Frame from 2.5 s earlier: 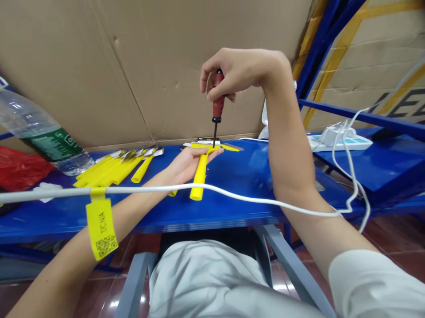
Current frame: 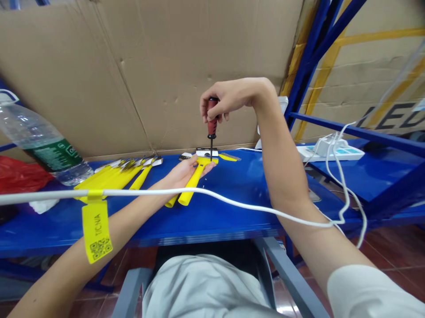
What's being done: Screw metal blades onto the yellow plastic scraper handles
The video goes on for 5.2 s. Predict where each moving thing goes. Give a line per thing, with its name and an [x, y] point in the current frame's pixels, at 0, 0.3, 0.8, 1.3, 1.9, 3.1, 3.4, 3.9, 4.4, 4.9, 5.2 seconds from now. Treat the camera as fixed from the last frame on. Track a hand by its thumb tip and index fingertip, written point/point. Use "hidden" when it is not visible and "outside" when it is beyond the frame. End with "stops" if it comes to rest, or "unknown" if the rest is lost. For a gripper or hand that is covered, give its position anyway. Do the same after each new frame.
red and black screwdriver: [212, 129] [213, 129] [217, 132] [222, 129] [224, 130] [203, 70] [207, 90] [213, 99] stops
yellow plastic scraper: [195, 178] [193, 178] [195, 179] [198, 174] [201, 173] [210, 152] [218, 141] [229, 145] stops
left hand: [200, 156]/[208, 157] [199, 154]/[210, 158] [202, 156]/[212, 160] [209, 155]/[214, 156] [216, 153]/[221, 157] [208, 138]/[207, 136] [217, 124]/[213, 123] [228, 154]/[228, 148] [234, 159]/[230, 156] [228, 163]/[229, 157] [233, 157]/[231, 153]
right hand: [202, 124]/[206, 119] [204, 123]/[208, 118] [205, 123]/[210, 120] [210, 123]/[214, 121] [214, 123]/[216, 120] [199, 96]/[217, 95] [214, 122]/[223, 107] [223, 125]/[229, 114] [220, 126]/[227, 111] stops

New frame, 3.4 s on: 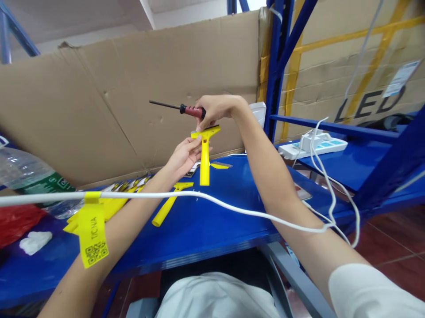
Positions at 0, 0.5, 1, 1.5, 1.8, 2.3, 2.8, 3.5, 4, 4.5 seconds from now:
red and black screwdriver: [185, 110] [194, 116] [192, 117] [192, 117] [192, 117] [192, 116] [192, 117] [191, 118] stops
yellow plastic scraper: [205, 154] [217, 155] stops
thin metal blade: [223, 163] [223, 163] [227, 164] [226, 167] [226, 160] [226, 166] [226, 161] [188, 162] [191, 170] hidden
left hand: [201, 138]/[198, 138] [218, 164]/[217, 158] [226, 167]/[222, 165] [221, 171]/[221, 166] [225, 165]/[223, 162] [225, 172]/[224, 167] [225, 164]/[222, 160] [186, 165]/[188, 165] [183, 176]/[191, 167] unknown
right hand: [197, 137]/[203, 122] [208, 138]/[211, 127] [204, 139]/[209, 125] [203, 138]/[208, 125] [203, 139]/[208, 126] [202, 138]/[208, 126] [203, 138]/[208, 126] [206, 137]/[208, 129] [205, 137]/[206, 131] [205, 142]/[208, 131]

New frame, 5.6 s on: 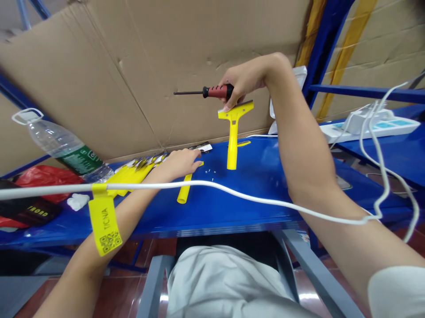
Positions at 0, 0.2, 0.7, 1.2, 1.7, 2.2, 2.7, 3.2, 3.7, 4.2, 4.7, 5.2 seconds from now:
red and black screwdriver: [209, 92] [208, 92] [207, 94] [207, 94] [206, 96] [206, 97] [206, 97] [206, 97] [206, 99] [196, 109] [226, 143] [238, 136]
yellow plastic scraper: [233, 135] [233, 136] [233, 137] [232, 137] [232, 138] [232, 139] [231, 138] [231, 139] [231, 139] [222, 160] [219, 184] [215, 185]
left hand: [202, 163]/[199, 160] [212, 172]/[213, 167] [208, 172]/[207, 174] [216, 170]/[218, 169] [207, 174]/[207, 173] [202, 170]/[205, 172] [212, 175]/[214, 173] [212, 178]/[210, 178] [211, 177]/[208, 177] [201, 170]/[195, 151] [214, 198]/[225, 179] [210, 199]/[221, 185]
right hand: [221, 118]/[229, 103] [220, 119]/[229, 103] [223, 120]/[228, 107] [224, 118]/[227, 107] [222, 121]/[227, 106] [219, 122]/[227, 106] [224, 120]/[226, 108] [223, 119]/[225, 109] [222, 122]/[227, 109] [210, 137]/[216, 121] [222, 151]/[237, 154] [240, 122]/[256, 116]

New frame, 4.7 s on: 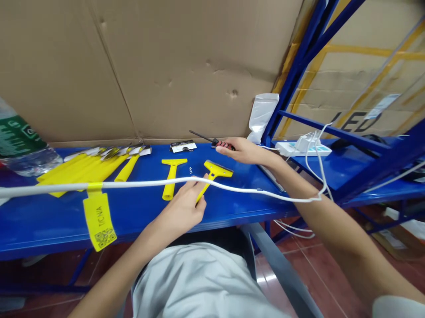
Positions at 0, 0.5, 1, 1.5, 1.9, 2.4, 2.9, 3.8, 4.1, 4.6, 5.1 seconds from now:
red and black screwdriver: [218, 143] [230, 139] [235, 147] [234, 148] [233, 149] [228, 148] [224, 146] [224, 142] [228, 142] [235, 143] [238, 144]
left hand: [201, 195]/[213, 177] [198, 196]/[209, 183] [198, 198]/[209, 186] [199, 198]/[209, 186] [198, 199]/[210, 185] [197, 200]/[211, 187] [197, 198]/[209, 185] [196, 194]/[214, 188] [199, 194]/[208, 183] [200, 193]/[209, 177] [203, 193]/[207, 176]
right hand: [214, 150]/[225, 155] [238, 126]/[247, 124] [237, 131]/[245, 115] [237, 135]/[245, 116] [235, 135]/[244, 117] [220, 133]/[223, 127] [211, 129]/[215, 123] [215, 127]/[223, 123] [221, 118]/[226, 117] [222, 128]/[235, 122] [233, 139]/[237, 132]

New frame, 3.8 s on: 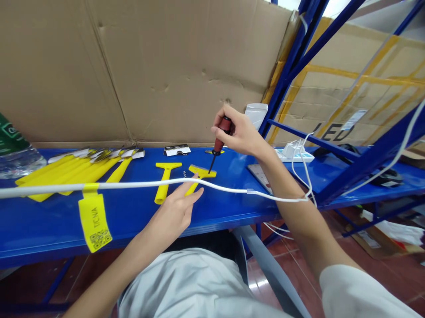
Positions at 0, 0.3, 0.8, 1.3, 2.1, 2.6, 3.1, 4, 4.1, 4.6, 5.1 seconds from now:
red and black screwdriver: [218, 147] [221, 146] [228, 147] [230, 149] [235, 156] [235, 155] [230, 153] [222, 148] [222, 149] [221, 150] [219, 155]
yellow plastic scraper: [195, 183] [196, 182] [203, 182] stops
left hand: [190, 198]/[207, 191] [193, 197]/[202, 186] [194, 197]/[203, 180] [197, 196]/[201, 180] [196, 196]/[201, 181] [195, 195]/[200, 181] [195, 195]/[200, 182] [194, 195]/[199, 182] [194, 195]/[199, 182] [194, 195]/[198, 188] [194, 195]/[199, 183]
right hand: [209, 132]/[217, 128] [215, 124]/[219, 123] [215, 133]/[228, 129] [226, 144]/[230, 138] [231, 156]/[240, 149] [230, 154]/[238, 150] unknown

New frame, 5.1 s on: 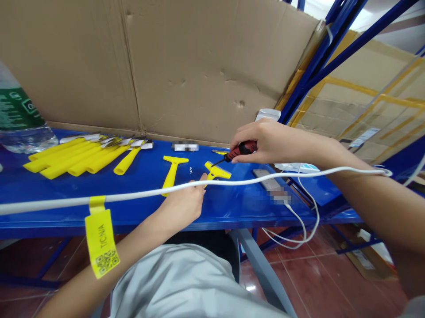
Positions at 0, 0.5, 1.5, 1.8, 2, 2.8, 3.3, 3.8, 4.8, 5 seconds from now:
red and black screwdriver: [231, 155] [231, 152] [226, 146] stops
right hand: [233, 162]/[231, 158] [225, 148]/[235, 152] [220, 143]/[222, 133] [219, 140]/[224, 134] [217, 131]/[225, 130] [226, 131]/[224, 126] [224, 131]/[229, 127] [225, 132]/[229, 127] [224, 139]/[224, 123] [223, 139]/[226, 125]

